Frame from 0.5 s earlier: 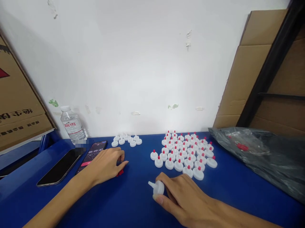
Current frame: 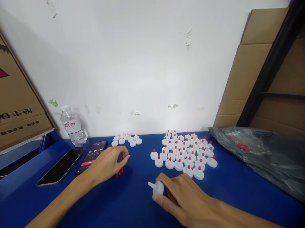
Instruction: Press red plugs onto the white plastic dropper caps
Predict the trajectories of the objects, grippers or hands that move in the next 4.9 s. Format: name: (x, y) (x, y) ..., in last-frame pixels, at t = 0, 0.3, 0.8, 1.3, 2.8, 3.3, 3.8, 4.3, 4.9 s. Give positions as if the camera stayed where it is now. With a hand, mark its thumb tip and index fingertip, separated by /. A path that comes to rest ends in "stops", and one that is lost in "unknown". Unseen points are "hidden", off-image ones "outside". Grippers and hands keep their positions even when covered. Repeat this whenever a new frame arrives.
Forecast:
white plastic dropper cap: (158, 187) (158, 188) (160, 184) (162, 182) hidden (156, 170) (159, 167) (162, 166) (162, 166)
white plastic dropper cap: (133, 144) (133, 144) (133, 144) (133, 144) (133, 144) (133, 144) (133, 144) (131, 151) (159, 183)
small red plug: hidden (142, 165) hidden hidden hidden (157, 166) (159, 163) (163, 161) (163, 161)
left hand: (130, 155)/(127, 160) (142, 168)/(147, 165) (146, 182)/(162, 177) (147, 183)/(162, 182) (155, 185)/(160, 189) (134, 154)/(138, 145) (133, 155)/(135, 139) (131, 149)/(133, 144) (155, 181)/(158, 180)
right hand: (155, 198)/(161, 194) (156, 198)/(162, 194) (157, 191)/(161, 190) (158, 186)/(165, 191) (160, 191)/(155, 169) (160, 192)/(150, 180) (160, 189)/(154, 171) (162, 187)/(154, 171) (156, 191)/(155, 182)

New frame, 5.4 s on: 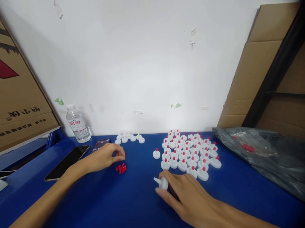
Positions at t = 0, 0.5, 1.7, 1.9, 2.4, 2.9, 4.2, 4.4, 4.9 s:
white plastic dropper cap: (163, 184) (163, 184) (164, 187) (164, 190) (165, 192) (165, 194) (152, 166) (158, 162) (158, 162)
small red plug: hidden (117, 169) (149, 182) (152, 186) (155, 189) hidden (147, 165) (158, 157) (158, 157)
left hand: (126, 157)/(123, 161) (125, 165)/(120, 168) (146, 182)/(146, 185) (150, 184)/(150, 189) (152, 191)/(152, 190) (146, 194)/(150, 198) (148, 166)/(147, 170) (149, 170)/(153, 166) (141, 141)/(142, 136)
right hand: (159, 190)/(161, 187) (160, 191)/(162, 189) (159, 193)/(166, 194) (159, 197)/(167, 198) (161, 199)/(167, 199) (160, 203)/(165, 199) (161, 193)/(162, 195) stops

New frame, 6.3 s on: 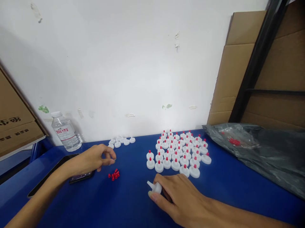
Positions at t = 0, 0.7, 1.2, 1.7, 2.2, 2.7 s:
white plastic dropper cap: (156, 188) (156, 188) (160, 180) (159, 188) (159, 193) (157, 189)
left hand: (116, 161)/(114, 162) (112, 171)/(109, 172) (144, 176)/(155, 170) (150, 186)/(157, 181) (149, 190)/(149, 195) (148, 188)/(156, 186)
right hand: (151, 193)/(160, 196) (152, 195)/(160, 198) (155, 186)/(159, 183) (155, 194)/(159, 194) (154, 204)/(158, 193) (153, 200)/(157, 190)

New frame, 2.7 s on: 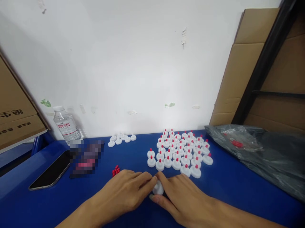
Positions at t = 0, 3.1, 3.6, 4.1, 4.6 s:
white plastic dropper cap: (158, 187) (148, 174) stops
white plastic dropper cap: (118, 141) hidden (118, 151) (149, 177) (152, 183)
left hand: (149, 186)/(157, 184) (112, 148)/(122, 138) (120, 146)/(121, 150) (148, 173)/(148, 177) (146, 172)/(147, 167)
right hand: (153, 198)/(157, 189) outside/(161, 202) outside (142, 195)/(140, 181) (151, 172)/(147, 193)

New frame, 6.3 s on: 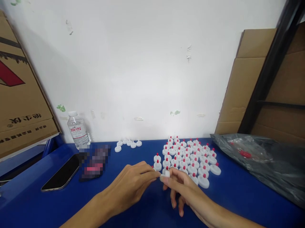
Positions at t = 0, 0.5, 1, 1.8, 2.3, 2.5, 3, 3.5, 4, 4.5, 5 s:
white plastic dropper cap: (164, 179) (164, 181) (165, 184) (153, 182) stops
white plastic dropper cap: (118, 149) (118, 149) (118, 149) (120, 151) (121, 151) (127, 150) (166, 190) (166, 189) (166, 192) stops
small red plug: hidden (155, 176) (156, 184) (150, 178) stops
left hand: (153, 178)/(162, 180) (153, 178)/(158, 177) (149, 185)/(155, 191) (132, 154)/(136, 154) (119, 148)/(121, 150) (125, 145)/(125, 149) (158, 188)/(161, 194) (129, 165)/(127, 170) (127, 172)/(124, 175) (128, 172)/(126, 176) (137, 160)/(135, 164)
right hand: (161, 176)/(166, 183) (161, 182)/(161, 194) (158, 194)/(159, 200) (154, 200)/(160, 221) (155, 201)/(161, 224) (156, 196)/(159, 214) (156, 200)/(153, 188) (158, 193)/(156, 192) (157, 197)/(155, 196) (157, 199)/(155, 198) (156, 197)/(157, 200)

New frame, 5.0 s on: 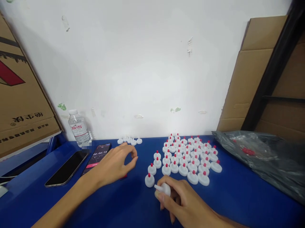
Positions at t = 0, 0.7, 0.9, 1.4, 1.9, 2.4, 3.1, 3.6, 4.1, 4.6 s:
white plastic dropper cap: (165, 189) (166, 188) (167, 187) (167, 189) (168, 197) (168, 202) (161, 195) (156, 185) (155, 183) (155, 183)
small red plug: hidden hidden hidden (156, 185) (157, 193) (157, 198) (152, 194) (159, 185) (158, 181) hidden
left hand: (136, 158)/(135, 161) (157, 180)/(161, 184) (159, 182)/(163, 186) (159, 188)/(158, 187) (160, 194)/(152, 204) (155, 200)/(148, 213) (154, 199)/(144, 207) (155, 183)/(152, 191) (129, 147)/(132, 148) (133, 151)/(138, 139)
right hand: (155, 194)/(156, 196) (156, 191)/(157, 196) (156, 190)/(160, 198) (157, 195)/(161, 197) (162, 206)/(162, 202) (161, 215)/(161, 205) (158, 210)/(154, 192) (163, 209)/(165, 215) (161, 212)/(149, 193) (161, 206)/(155, 174)

